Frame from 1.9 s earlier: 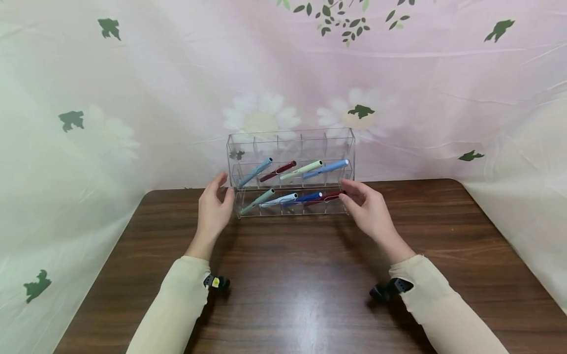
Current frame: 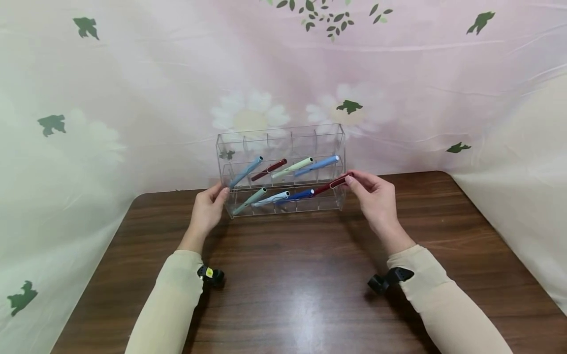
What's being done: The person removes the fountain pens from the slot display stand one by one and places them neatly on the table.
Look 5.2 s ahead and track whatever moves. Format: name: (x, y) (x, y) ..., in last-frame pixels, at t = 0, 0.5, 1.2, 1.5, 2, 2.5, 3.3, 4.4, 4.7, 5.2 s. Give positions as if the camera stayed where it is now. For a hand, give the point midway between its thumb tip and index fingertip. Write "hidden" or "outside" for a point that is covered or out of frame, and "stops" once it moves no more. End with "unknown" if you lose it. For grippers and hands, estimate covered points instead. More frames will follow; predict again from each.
dark red fountain pen: (332, 185) (344, 182) (362, 200) (364, 211) (361, 225) (361, 231) stops
right hand: (354, 175) (366, 166) (371, 175) (369, 183) (362, 196) (360, 205) (357, 209) (363, 194) (363, 183) (357, 171)

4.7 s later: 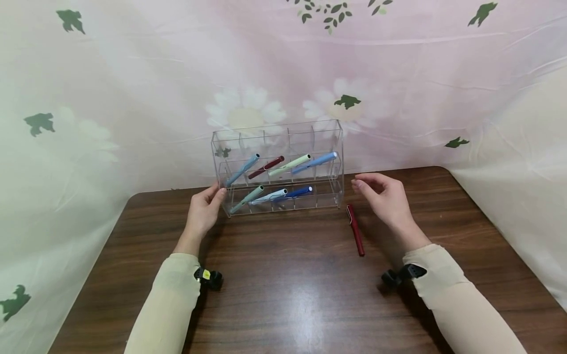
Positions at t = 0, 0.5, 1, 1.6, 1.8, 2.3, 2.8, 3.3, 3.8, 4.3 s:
light blue fountain pen with white end: (315, 162) (315, 162) (315, 162) (315, 162) (315, 162) (314, 163) (319, 161) (329, 155) (341, 150) (352, 157)
right hand: (362, 180) (356, 168) (350, 159) (342, 155) (339, 154) (336, 154) (340, 150) (349, 144) (362, 138) (371, 138)

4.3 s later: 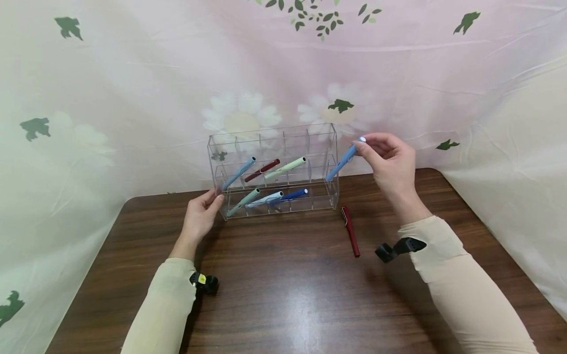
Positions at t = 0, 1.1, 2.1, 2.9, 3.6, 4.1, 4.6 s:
light blue fountain pen with white end: (346, 159) (365, 197) (363, 217) (362, 225) (358, 226) (358, 231) (358, 231)
right hand: (364, 141) (371, 172) (366, 189) (366, 196) (361, 200) (363, 201) (362, 189)

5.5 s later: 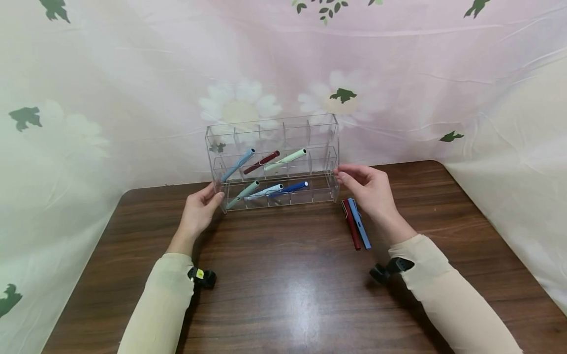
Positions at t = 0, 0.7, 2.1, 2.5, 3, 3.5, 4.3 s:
dark blue fountain pen: (289, 190) (289, 190) (292, 188) (300, 183) (311, 176) (332, 184) (362, 196)
right hand: (343, 171) (319, 178) (310, 180) (320, 173) (332, 163) (351, 162) (373, 165)

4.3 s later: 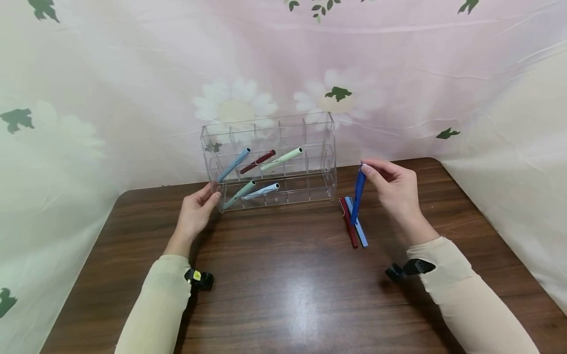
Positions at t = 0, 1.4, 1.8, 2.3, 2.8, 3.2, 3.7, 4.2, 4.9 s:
dark blue fountain pen: (358, 195) (364, 221) stops
right hand: (369, 163) (364, 193) (362, 195) (366, 192) (365, 177) (356, 170) (349, 159) (330, 157) (314, 152)

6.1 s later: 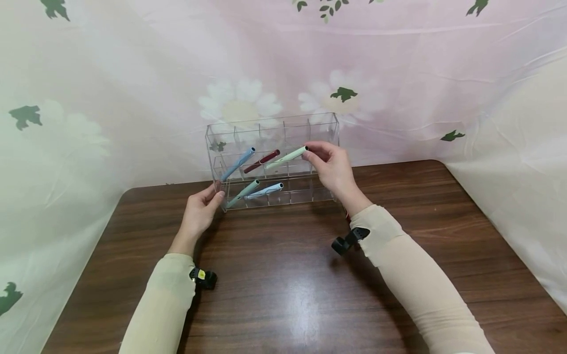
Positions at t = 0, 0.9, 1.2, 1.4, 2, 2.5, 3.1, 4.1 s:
pale mint green fountain pen: (287, 158) (303, 145) (311, 143) (316, 145) (333, 157) (344, 167) (357, 184) (377, 210)
right hand: (307, 149) (331, 131) (339, 127) (345, 126) (354, 132) (363, 141) (372, 158) (383, 179)

